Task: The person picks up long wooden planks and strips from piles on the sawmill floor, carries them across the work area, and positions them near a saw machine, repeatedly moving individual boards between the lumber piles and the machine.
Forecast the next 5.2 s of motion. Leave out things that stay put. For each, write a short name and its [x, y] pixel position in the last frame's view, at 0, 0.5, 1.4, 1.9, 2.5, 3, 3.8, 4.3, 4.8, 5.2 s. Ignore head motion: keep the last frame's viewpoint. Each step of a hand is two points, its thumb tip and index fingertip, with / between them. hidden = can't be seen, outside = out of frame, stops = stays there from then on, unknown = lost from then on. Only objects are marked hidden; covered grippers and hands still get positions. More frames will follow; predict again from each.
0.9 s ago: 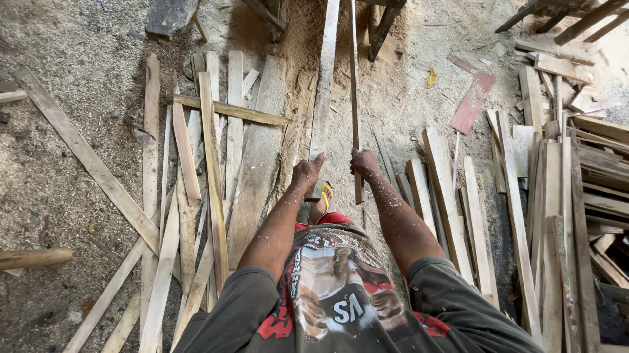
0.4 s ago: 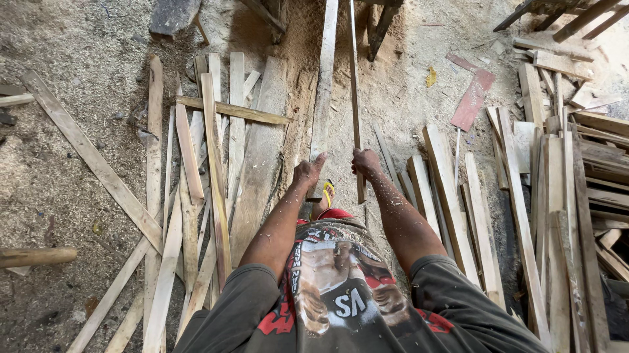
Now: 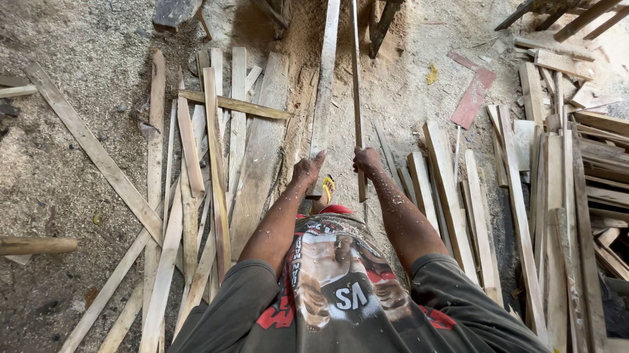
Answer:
long rough wooden plank: [325, 83] [323, 93] [323, 103] [321, 108] [320, 112] [320, 118] [320, 107] [317, 119] [313, 154] [320, 158]
long thin wooden board: [357, 88] [357, 100] [356, 114] [354, 119] [354, 121] [357, 126] [357, 117] [352, 131] [348, 174] [349, 181]
left hand: [329, 147]/[314, 168] [328, 156]/[313, 175] [327, 172]/[312, 190] [324, 176]/[309, 194] [324, 174]/[309, 193] [326, 173]/[310, 190] [325, 166]/[311, 185] [321, 178]/[302, 194] [315, 235]/[305, 229] [316, 234]/[328, 240]
right hand: [353, 143]/[352, 157] [355, 152]/[353, 165] [354, 168]/[352, 181] [353, 172]/[352, 184] [355, 170]/[355, 182] [354, 169]/[352, 181] [354, 164]/[357, 154] [347, 172]/[354, 162] [347, 239]/[351, 227] [347, 249]/[350, 244]

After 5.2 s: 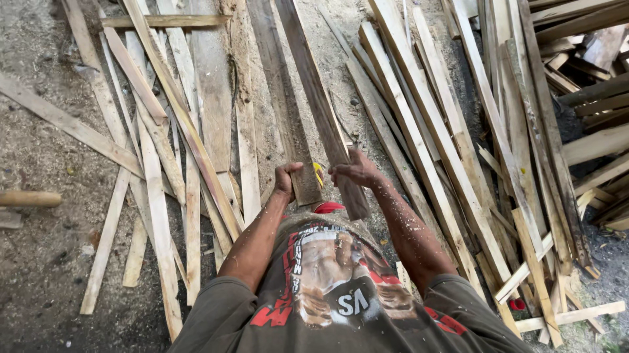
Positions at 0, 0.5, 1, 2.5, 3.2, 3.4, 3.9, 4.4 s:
long rough wooden plank: [279, 83] [265, 46] [253, 3] outside stops
long thin wooden board: [316, 93] [315, 45] outside outside outside outside outside outside
left hand: [297, 163]/[313, 167] [281, 101]/[287, 104] [263, 37]/[274, 39] [333, 27]/[333, 30] outside outside outside outside
right hand: [334, 169]/[336, 163] [328, 107]/[331, 104] [317, 47]/[318, 46] [346, 20]/[369, 24] [366, 4]/outside outside outside outside

